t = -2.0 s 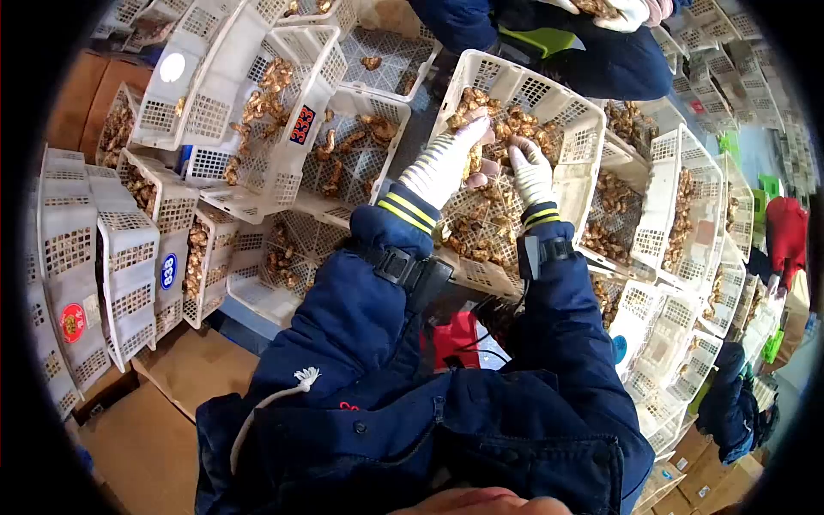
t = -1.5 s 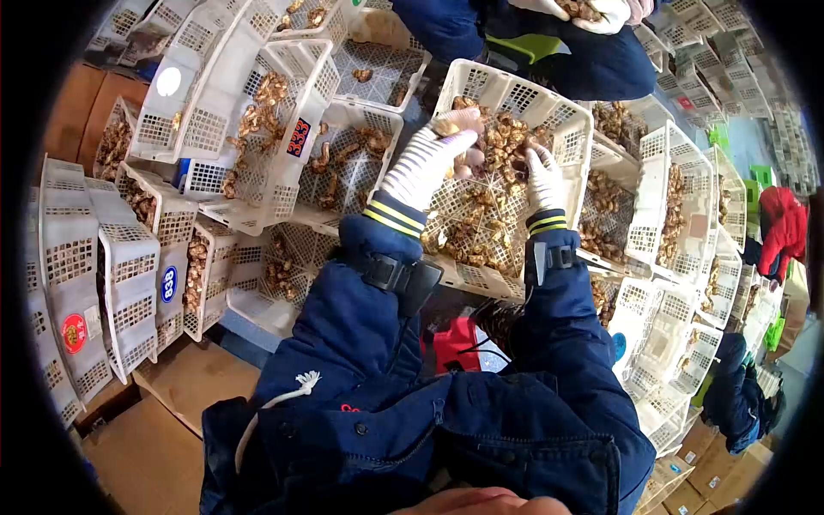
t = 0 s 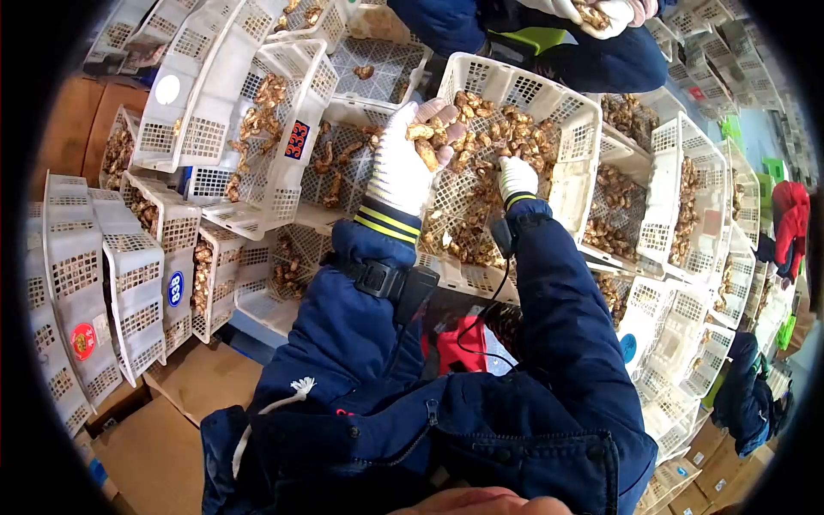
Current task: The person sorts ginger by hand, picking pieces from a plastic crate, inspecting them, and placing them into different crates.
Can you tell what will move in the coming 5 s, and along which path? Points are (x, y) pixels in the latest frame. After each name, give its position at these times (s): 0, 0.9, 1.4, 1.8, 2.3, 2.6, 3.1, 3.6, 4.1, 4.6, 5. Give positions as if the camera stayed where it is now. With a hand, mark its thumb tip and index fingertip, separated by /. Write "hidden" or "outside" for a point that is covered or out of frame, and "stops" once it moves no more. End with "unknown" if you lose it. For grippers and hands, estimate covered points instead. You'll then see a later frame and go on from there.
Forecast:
handful of large ginger pieces: (431, 138) (432, 141) (429, 143) (434, 145) (436, 146) (436, 147) (476, 166) (478, 168) (473, 164) (474, 154) (475, 152)
left hand: (410, 105)/(441, 104) (419, 112)/(440, 111) (412, 112)/(439, 112) (414, 111)/(445, 112) (417, 112)/(447, 114) (415, 114)/(443, 114) (489, 176)/(491, 156) (489, 179)/(488, 164) (485, 174)/(484, 162) (482, 156)/(479, 146) (478, 156)/(476, 146)
right hand: (503, 165)/(506, 165) (500, 147)/(496, 140) (531, 157)/(518, 157) (503, 136)/(514, 120) (496, 149)/(497, 149) (517, 166)/(508, 174) (521, 162)/(505, 176) (511, 168)/(502, 156) (495, 199)/(493, 193) (520, 195)/(527, 193) (510, 179)/(525, 174)

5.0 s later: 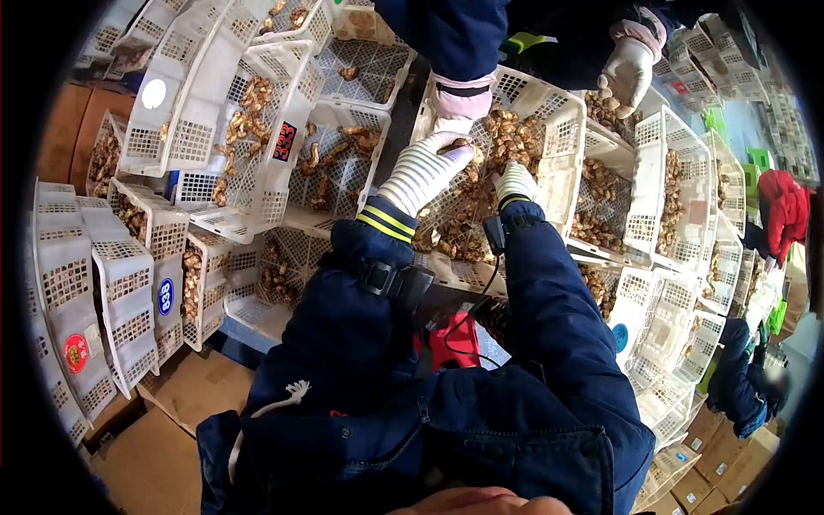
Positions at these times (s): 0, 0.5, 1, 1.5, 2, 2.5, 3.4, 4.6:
handful of large ginger pieces: (463, 148) (465, 147) (465, 146) (461, 143) (464, 145) (451, 176) (476, 280) (379, 271)
handful of small ginger pieces: hidden hidden hidden hidden hidden (544, 202) (557, 295) (503, 314)
left hand: (467, 152)/(464, 143) (467, 147)/(466, 142) (468, 147)/(463, 145) (464, 144)/(461, 141) (467, 144)/(465, 141) (452, 142)/(471, 143) (451, 249)/(493, 242) (349, 256)/(374, 224)
right hand: (496, 175)/(511, 170) (504, 193)/(509, 187) (507, 184)/(512, 180) (525, 182)/(525, 183) (505, 175)/(515, 172) (557, 192)/(539, 183) (580, 274)/(557, 259) (518, 313)/(501, 284)

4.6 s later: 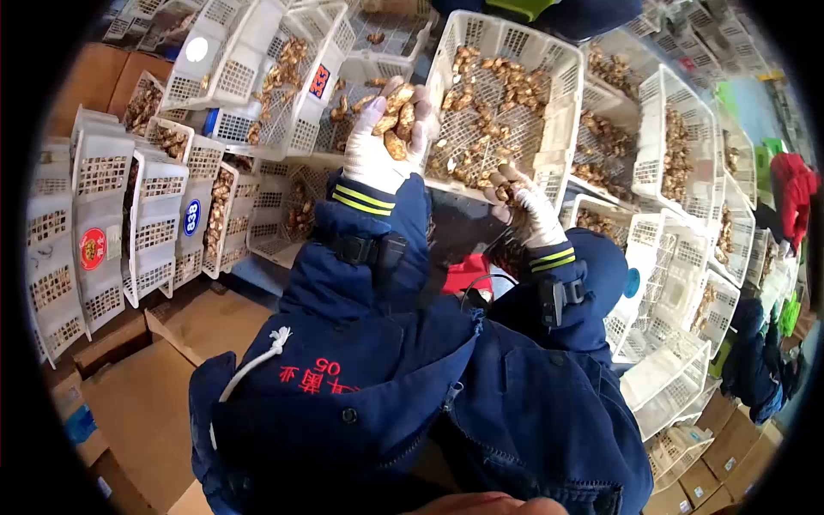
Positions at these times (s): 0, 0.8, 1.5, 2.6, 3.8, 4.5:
handful of large ginger pieces: (397, 118) (460, 123) (536, 188) (617, 160) hidden hidden
handful of small ginger pieces: (507, 193) (513, 164) hidden hidden hidden hidden
left hand: (374, 102)/(396, 82) (431, 94)/(468, 92) (553, 194)/(551, 158) (422, 112)/(432, 94) (452, 92)/(455, 87) (446, 38)/(459, 35)
right hand: (520, 187)/(504, 169) (564, 155)/(515, 139) (553, 166)/(526, 157) (646, 168)/(630, 140) (605, 141)/(591, 139) (559, 79)/(549, 80)

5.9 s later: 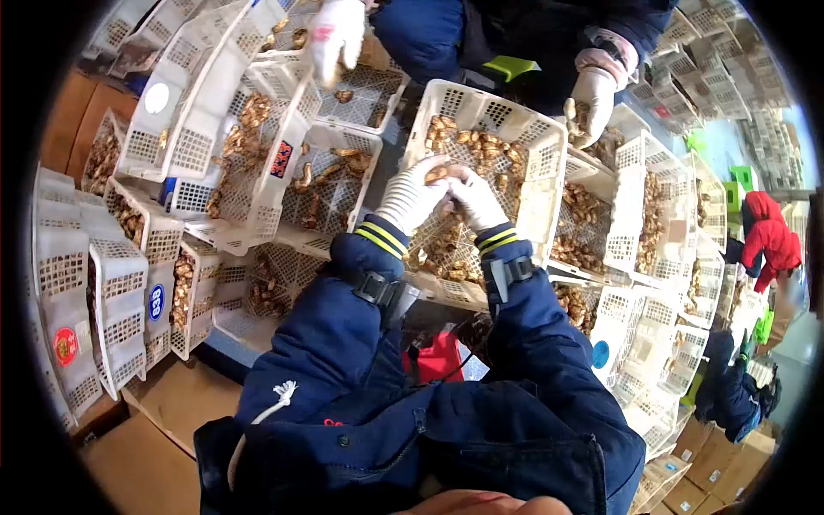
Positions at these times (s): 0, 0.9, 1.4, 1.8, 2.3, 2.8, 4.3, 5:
bunch of tan ginger pieces: (438, 174) (436, 170) (428, 166) (436, 169) (427, 183) (430, 181) (423, 167) (409, 164)
left hand: (441, 182)/(443, 163) (446, 174)/(446, 162) (436, 165)/(438, 156) (442, 168)/(443, 163) (432, 165)/(436, 161) (430, 160)/(435, 153) (432, 155)/(431, 152) (401, 138)/(403, 127)
right hand: (449, 178)/(442, 173) (485, 180)/(487, 173) (498, 178)/(504, 171) (505, 169)/(508, 166) (442, 181)/(442, 158) (488, 169)/(491, 154) (480, 160)/(475, 155) (429, 186)/(436, 164)

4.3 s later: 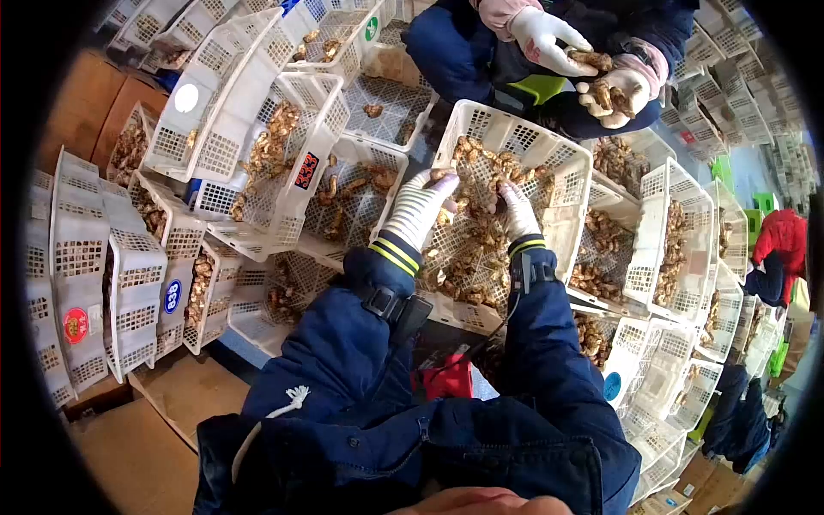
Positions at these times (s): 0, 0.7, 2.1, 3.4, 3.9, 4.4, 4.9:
bunch of tan ginger pieces: (445, 191) (431, 187) (432, 188) (428, 185) (428, 186) (431, 187) (458, 223)
round brown ginger piece: hidden hidden hidden (554, 212) (615, 315) (618, 294) (553, 255)
left hand: (455, 179)/(454, 175) (424, 160)/(427, 149) (427, 161)/(431, 152) (424, 159)/(426, 152) (423, 160)/(426, 155) (426, 158)/(428, 151) (469, 191)/(478, 186)
right hand: (504, 185)/(500, 180) (452, 208)/(461, 186) (444, 207)/(458, 197) (543, 223)/(549, 211) (608, 325)/(617, 316) (616, 302)/(620, 287) (541, 267)/(554, 239)

